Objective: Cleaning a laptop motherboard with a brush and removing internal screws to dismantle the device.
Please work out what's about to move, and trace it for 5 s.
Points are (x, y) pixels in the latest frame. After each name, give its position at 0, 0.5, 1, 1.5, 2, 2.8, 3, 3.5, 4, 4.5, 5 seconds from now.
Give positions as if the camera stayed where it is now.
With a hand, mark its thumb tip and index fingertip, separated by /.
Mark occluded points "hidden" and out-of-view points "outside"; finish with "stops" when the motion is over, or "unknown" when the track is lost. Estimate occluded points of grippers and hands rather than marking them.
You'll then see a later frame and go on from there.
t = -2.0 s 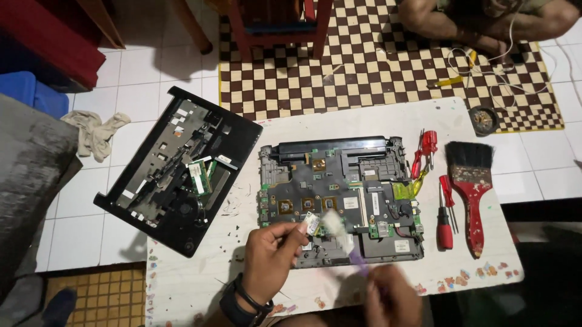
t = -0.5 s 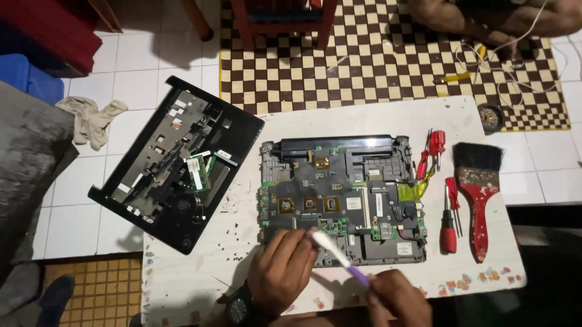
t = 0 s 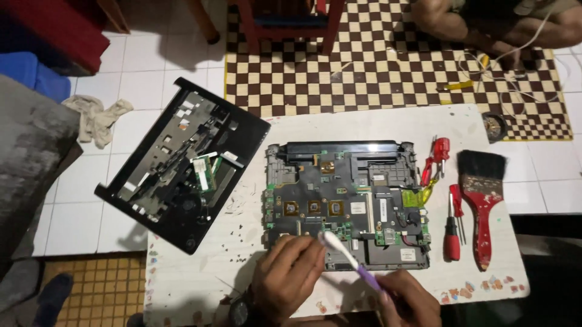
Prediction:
purple and white toothbrush: (358, 268) (356, 270) (351, 273) (345, 272) (364, 245) (360, 248) (365, 242) (358, 248) (336, 253) (337, 249) (363, 255)
small wireless card with white label: hidden hidden hidden hidden (213, 188) (217, 176) stops
left hand: (325, 250)/(321, 243) (302, 269)/(308, 255) (313, 269)/(314, 263) (317, 282)/(318, 273) (212, 197)/(212, 193) (210, 189)/(218, 187) (213, 195)/(220, 188) (266, 229)/(267, 214) (275, 238)/(277, 220) (271, 237)/(278, 219) (283, 243)/(277, 218)
right hand: (382, 288)/(373, 282) (379, 291)/(371, 282) (382, 292)/(375, 297) (375, 292)/(364, 282) (389, 270)/(387, 261) (383, 272)/(378, 262) (388, 275)/(383, 262) (379, 287)/(377, 269) (366, 288)/(358, 260) (376, 282)/(360, 250) (405, 291)/(384, 273)

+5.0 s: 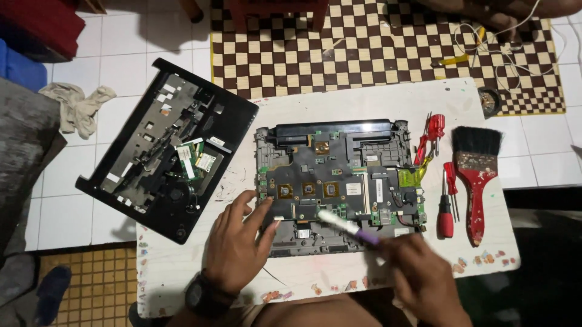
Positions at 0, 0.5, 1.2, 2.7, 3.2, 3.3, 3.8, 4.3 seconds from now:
purple and white toothbrush: (357, 233) (380, 223) (367, 229) (312, 229) (299, 211) (301, 198) (338, 178) (361, 169)
left hand: (276, 225)/(269, 201) (276, 224)/(268, 199) (278, 225)/(268, 200) (274, 232)/(248, 199) (275, 231)/(248, 200) (275, 231)/(247, 200) (275, 230)/(252, 203) (275, 233)/(261, 213)
right hand: (399, 268)/(379, 251) (411, 256)/(401, 234) (401, 259)/(387, 250) (351, 251)/(347, 242) (341, 238)/(335, 228) (344, 224)/(335, 214) (373, 216)/(364, 194) (387, 209)/(382, 190)

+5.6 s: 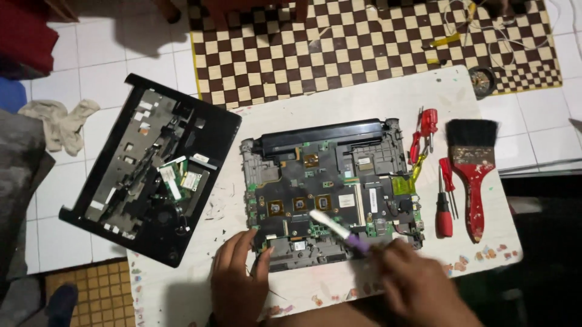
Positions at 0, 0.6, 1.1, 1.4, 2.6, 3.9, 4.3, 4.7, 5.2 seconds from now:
purple and white toothbrush: (350, 238) (389, 217) (392, 217) (390, 212) (428, 203) (431, 223) (427, 224) (429, 222) (427, 234)
right hand: (384, 279)/(370, 258) (424, 267)/(413, 230) (434, 251)/(419, 225) (433, 245)/(416, 221) (480, 242)/(458, 211) (477, 255)/(459, 235) (473, 254)/(457, 229) (473, 252)/(452, 231) (465, 259)/(452, 242)

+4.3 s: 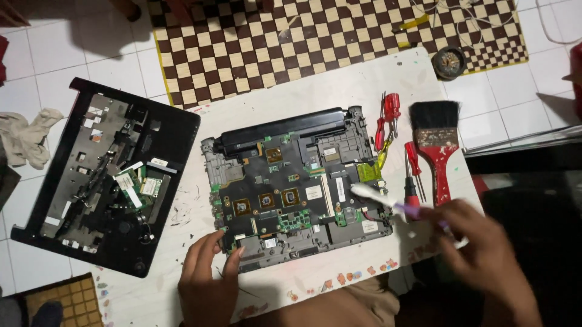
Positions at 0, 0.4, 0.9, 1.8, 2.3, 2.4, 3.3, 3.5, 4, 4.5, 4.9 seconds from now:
purple and white toothbrush: (396, 205) (396, 203) (396, 215) (410, 217) (405, 197) (393, 208) (389, 209) (389, 209) (393, 205) (400, 194) (382, 210)
right hand: (440, 231)/(423, 208) (439, 229)/(418, 210) (431, 236)/(419, 220) (445, 233)/(437, 221) (435, 219)/(429, 208) (425, 229)/(417, 215) (422, 229)/(413, 215) (422, 229)/(413, 213) (427, 225)/(417, 213) (429, 217)/(422, 204) (418, 230)/(409, 213)

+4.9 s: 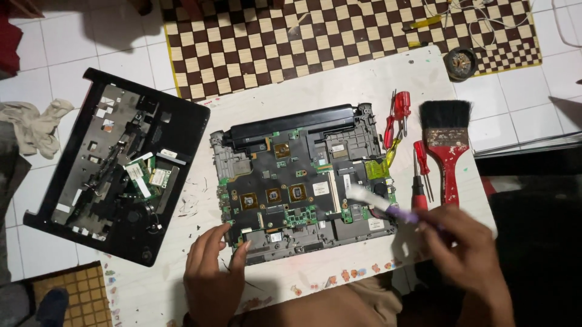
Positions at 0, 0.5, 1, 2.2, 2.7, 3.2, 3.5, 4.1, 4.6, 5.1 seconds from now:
purple and white toothbrush: (389, 208) (406, 196) (392, 192) (408, 171) stops
right hand: (425, 230)/(416, 212) (438, 224)/(430, 207) (425, 217)/(417, 197) (413, 202)/(418, 191) (403, 206)/(396, 184) (392, 199)/(392, 186) (402, 202)/(403, 185) (397, 230)/(405, 217) (404, 229)/(408, 221) (402, 228)/(408, 222)

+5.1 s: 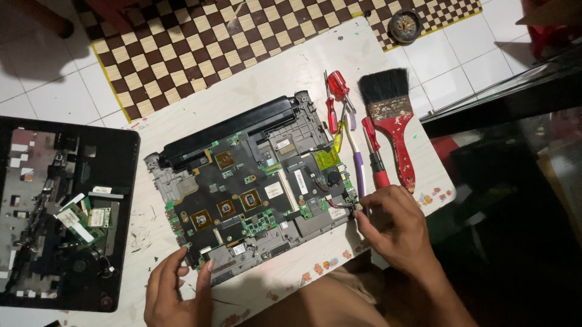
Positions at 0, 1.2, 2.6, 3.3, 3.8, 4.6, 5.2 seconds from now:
right hand: (357, 213)/(362, 206) (351, 209)/(358, 203) (330, 202)/(334, 201) (330, 203)/(336, 202) (332, 202)/(338, 203) (334, 204)/(339, 206) (349, 210)/(351, 205)

